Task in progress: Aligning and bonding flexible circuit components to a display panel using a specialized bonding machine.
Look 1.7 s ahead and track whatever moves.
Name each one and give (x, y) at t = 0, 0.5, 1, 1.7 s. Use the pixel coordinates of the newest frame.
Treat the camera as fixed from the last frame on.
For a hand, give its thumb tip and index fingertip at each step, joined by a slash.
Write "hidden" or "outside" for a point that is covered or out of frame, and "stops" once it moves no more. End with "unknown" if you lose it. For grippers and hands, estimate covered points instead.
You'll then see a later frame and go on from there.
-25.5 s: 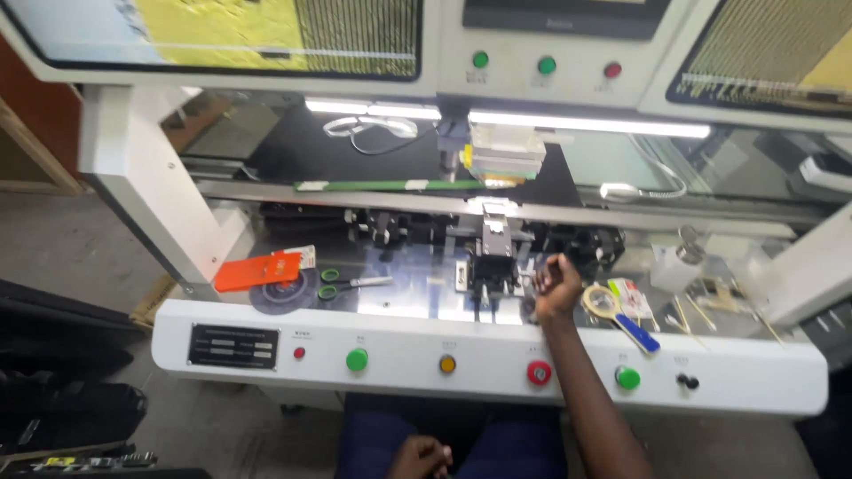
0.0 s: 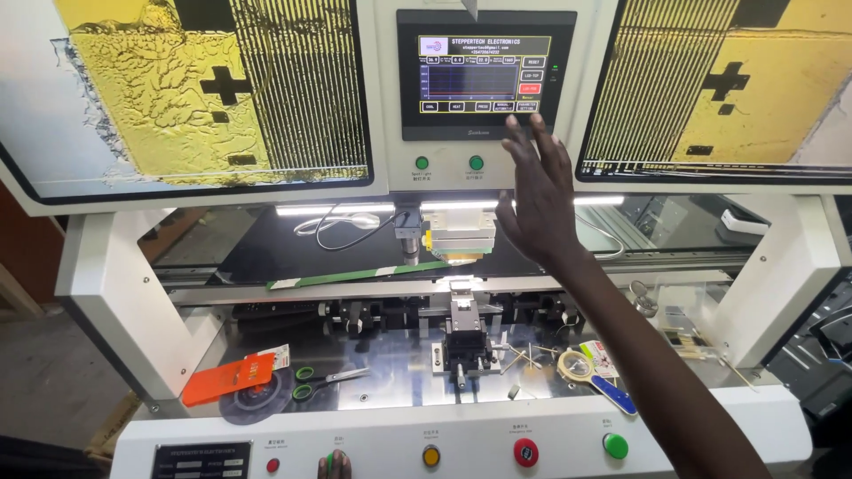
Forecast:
right hand: (503, 198)/(502, 145) (537, 286)/(548, 244) (576, 465)/(631, 436) (578, 476)/(628, 441)

